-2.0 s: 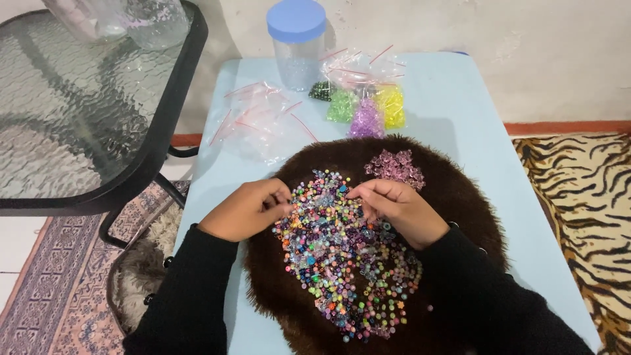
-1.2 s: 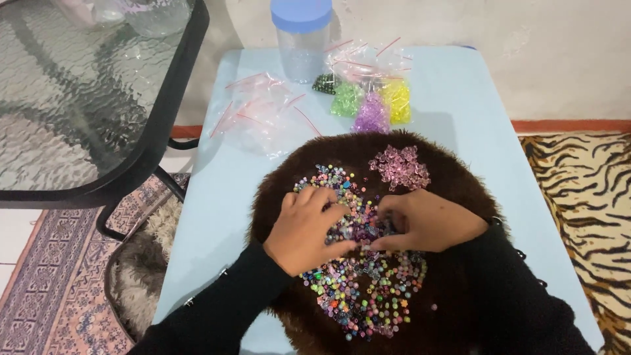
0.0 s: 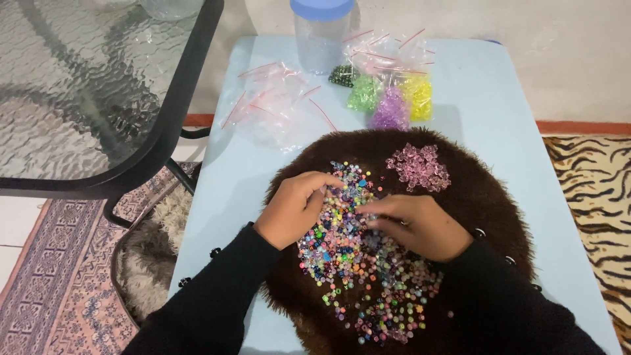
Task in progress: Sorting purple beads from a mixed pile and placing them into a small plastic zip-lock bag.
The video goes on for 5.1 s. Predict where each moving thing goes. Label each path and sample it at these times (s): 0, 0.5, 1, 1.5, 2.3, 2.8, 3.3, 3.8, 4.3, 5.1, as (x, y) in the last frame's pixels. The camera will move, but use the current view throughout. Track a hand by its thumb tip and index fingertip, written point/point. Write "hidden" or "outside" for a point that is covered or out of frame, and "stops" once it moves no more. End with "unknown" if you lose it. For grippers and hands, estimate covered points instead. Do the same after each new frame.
left hand: (321, 187)/(342, 182) (330, 246)/(326, 232) (368, 238)/(357, 221) (351, 254)/(348, 254) (317, 213)/(328, 204) (330, 231)/(348, 224) (334, 241)/(337, 218) (309, 209)/(310, 202) (323, 202)/(335, 181) (294, 196)/(293, 191)
right hand: (371, 227)/(357, 209) (381, 207)/(367, 187) (354, 243)/(353, 226) (409, 171)/(401, 158) (393, 207)/(371, 200) (374, 209)/(376, 201) (340, 238)/(320, 209) (379, 244)/(361, 246) (348, 253)/(341, 198) (417, 202)/(407, 200)

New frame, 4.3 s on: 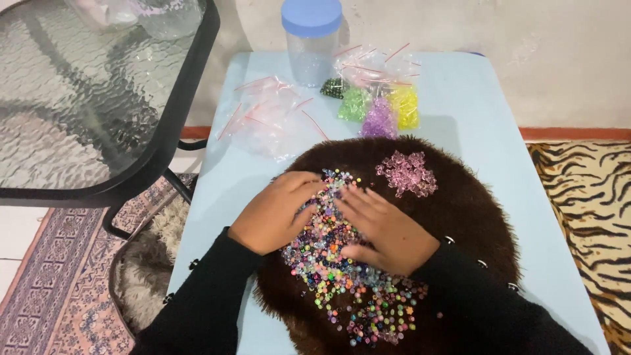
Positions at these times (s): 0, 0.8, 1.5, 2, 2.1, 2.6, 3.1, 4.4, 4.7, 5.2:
pile of mixed colorful beads: (343, 256) (350, 256) (358, 258) (356, 260) (356, 259) (351, 259) stops
left hand: (313, 207)/(325, 187) (287, 202)/(286, 197) (341, 243)/(349, 225) (344, 236)/(353, 223) (343, 235)/(355, 217) (329, 219)/(347, 193) (328, 220)/(336, 210) (301, 263)/(313, 226) (303, 226)/(309, 220) (317, 221)/(333, 209)
right hand: (339, 256)/(332, 203) (405, 206)/(397, 204) (403, 220)/(403, 226) (410, 282)/(419, 275) (398, 273)/(405, 265) (375, 227)/(370, 225) (349, 230)/(345, 221) (346, 225)/(339, 213) (360, 207)/(354, 198) (359, 227)/(344, 215)

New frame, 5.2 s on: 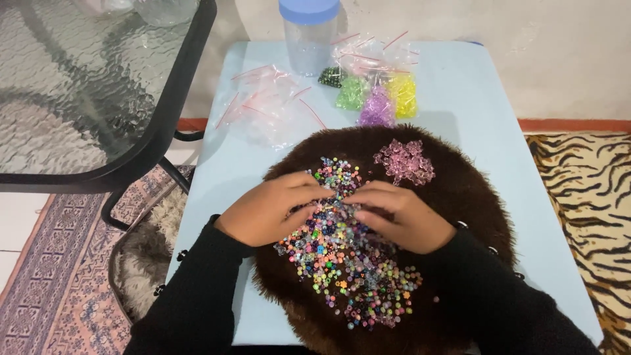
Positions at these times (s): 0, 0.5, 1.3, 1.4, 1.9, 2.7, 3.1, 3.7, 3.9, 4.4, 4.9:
pile of mixed colorful beads: (345, 245) (348, 243) (339, 230) (340, 230) (338, 230) (346, 240) (346, 240) (351, 245) (349, 245) (345, 241) (339, 238)
translucent pink-purple bead: hidden hidden hidden hidden hidden (355, 205) (413, 157) hidden hidden hidden hidden
left hand: (316, 207)/(331, 196) (356, 301)/(372, 223) (390, 319)/(395, 319) (394, 318)/(392, 315) (377, 345)/(392, 331) (355, 214)/(352, 184) (347, 203)/(352, 186) (349, 243)/(354, 225) (345, 228)/(345, 220) (321, 192)/(332, 184) (303, 195)/(303, 186)
right hand: (358, 213)/(342, 202) (372, 193)/(363, 182) (375, 187)/(367, 180) (374, 188)/(367, 181) (375, 186)/(366, 183) (357, 217)/(346, 200) (402, 163)/(408, 144) (370, 227)/(354, 222) (361, 238)/(343, 233) (375, 205)/(368, 201) (372, 220)/(369, 216)

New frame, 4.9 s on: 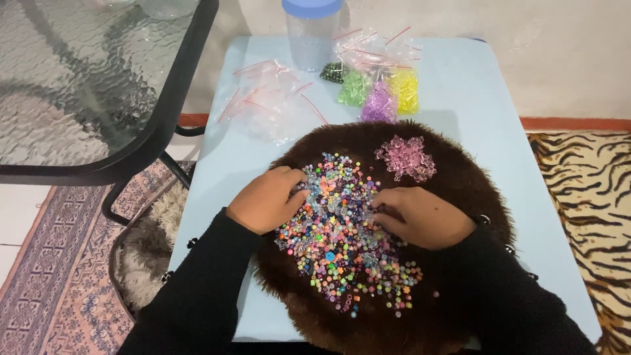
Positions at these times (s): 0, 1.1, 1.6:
left hand: (305, 191)/(304, 182) (298, 170)/(308, 160) (281, 155)/(281, 143)
right hand: (374, 216)/(371, 213) (351, 196)/(349, 171) (340, 221)/(330, 200)

